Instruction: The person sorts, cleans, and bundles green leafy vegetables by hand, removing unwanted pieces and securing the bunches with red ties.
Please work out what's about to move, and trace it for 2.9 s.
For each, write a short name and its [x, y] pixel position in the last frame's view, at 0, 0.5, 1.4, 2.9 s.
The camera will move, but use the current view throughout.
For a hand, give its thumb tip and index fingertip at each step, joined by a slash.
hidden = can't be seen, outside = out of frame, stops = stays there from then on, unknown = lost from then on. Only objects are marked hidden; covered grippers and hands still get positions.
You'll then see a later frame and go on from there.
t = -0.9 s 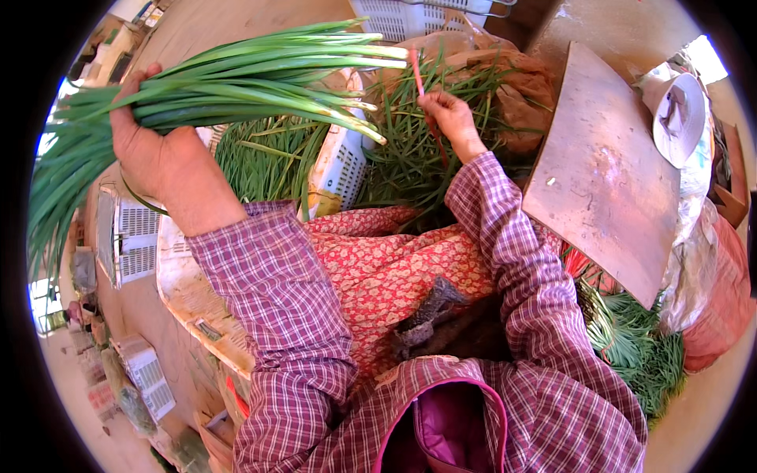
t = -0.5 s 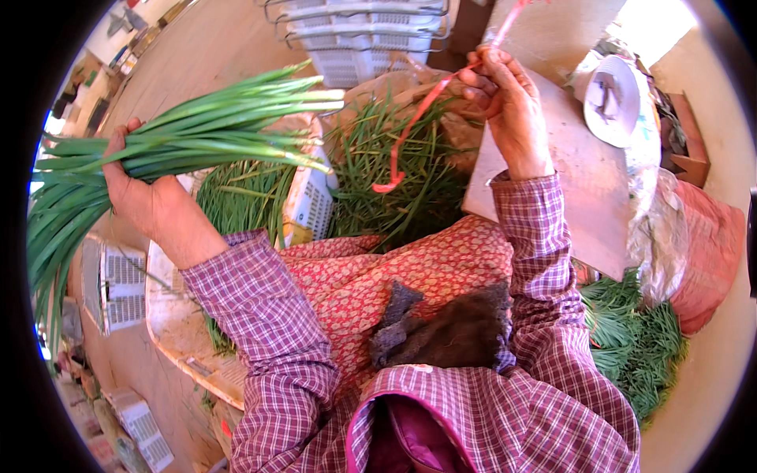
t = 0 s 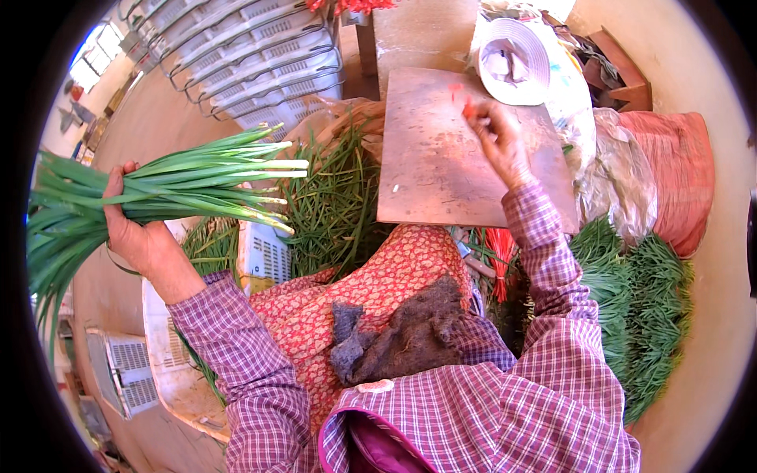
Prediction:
bunch of green scallions: [148, 193] [558, 69] [496, 159] [481, 167]
red plastic tie: [466, 109] [447, 187] stops
left hand: [116, 174]/[116, 166] [522, 80]/[526, 57] [504, 248]/[528, 215] [443, 189]/[446, 123]
right hand: [470, 123]/[472, 118] [472, 229]/[468, 213] [506, 143]/[500, 135] [454, 141]/[453, 133]

